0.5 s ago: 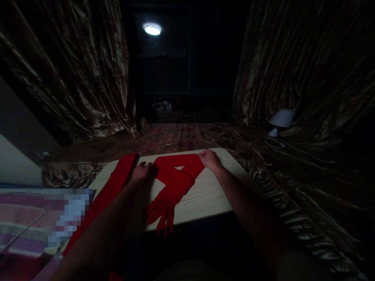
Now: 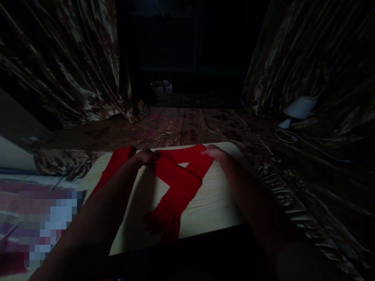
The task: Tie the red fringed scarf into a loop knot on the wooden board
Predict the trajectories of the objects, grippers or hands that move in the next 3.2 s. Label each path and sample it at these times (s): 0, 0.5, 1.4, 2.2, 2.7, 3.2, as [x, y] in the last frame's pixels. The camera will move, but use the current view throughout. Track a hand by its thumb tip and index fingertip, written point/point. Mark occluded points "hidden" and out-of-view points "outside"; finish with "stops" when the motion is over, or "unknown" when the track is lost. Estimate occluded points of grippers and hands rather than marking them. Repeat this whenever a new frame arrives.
red fringed scarf: [182, 179] [187, 170] [191, 169] [185, 160] stops
left hand: [160, 156]/[154, 160] [169, 149]/[165, 144] [186, 160]/[191, 153] [201, 178]/[203, 168] [203, 171]/[203, 170] [202, 175]/[202, 164]
right hand: [199, 154]/[201, 154] [207, 148]/[207, 146] [201, 155]/[199, 148] [203, 168]/[199, 168] [203, 166]/[203, 167] [201, 161]/[199, 151]

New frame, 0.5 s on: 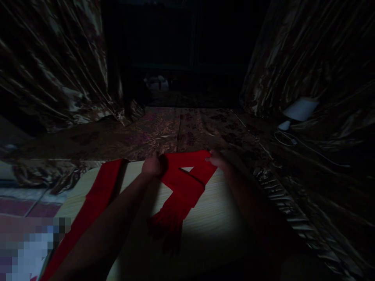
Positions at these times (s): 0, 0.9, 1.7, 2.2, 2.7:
red fringed scarf: [185, 183] [189, 186] [182, 174] stops
left hand: [165, 161]/[160, 155] [184, 176]/[189, 166] [200, 198]/[203, 184] [203, 189]/[203, 187] [202, 193]/[202, 178]
right hand: [206, 158]/[207, 154] [200, 168]/[198, 159] [203, 183]/[198, 183] [203, 181]/[203, 181] [201, 175]/[198, 163]

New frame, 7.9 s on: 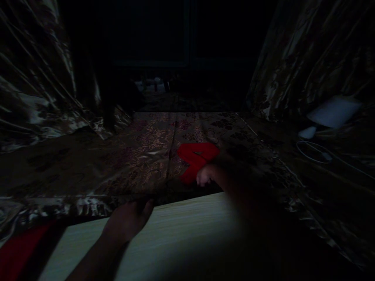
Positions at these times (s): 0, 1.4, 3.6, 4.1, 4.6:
red fringed scarf: [21, 250] [21, 250] [79, 261] [87, 263] [89, 260]
left hand: [151, 202]/[150, 210] outside outside outside outside
right hand: [201, 186]/[199, 185] outside/[199, 265] outside outside outside

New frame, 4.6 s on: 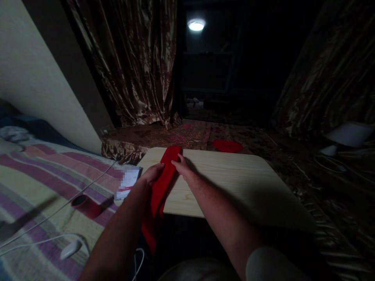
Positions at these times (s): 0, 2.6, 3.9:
red fringed scarf: [164, 180] [223, 199] [214, 179]
left hand: [166, 165]/[170, 164] [207, 205]/[200, 206] [177, 175]/[168, 178]
right hand: [171, 161]/[178, 154] [261, 163]/[269, 155] [268, 175]/[268, 174]

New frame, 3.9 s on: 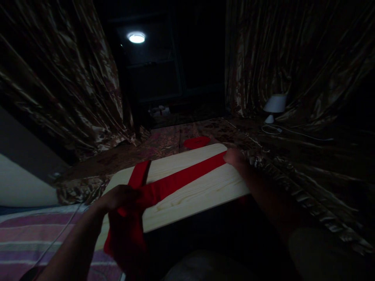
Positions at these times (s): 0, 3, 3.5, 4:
red fringed scarf: [179, 180] [173, 167] [178, 164] [182, 174]
left hand: [139, 193]/[131, 199] [164, 174]/[164, 174] unknown
right hand: [225, 157]/[226, 155] [185, 171]/[186, 169] [233, 165]/[235, 164] [224, 157]/[225, 159]

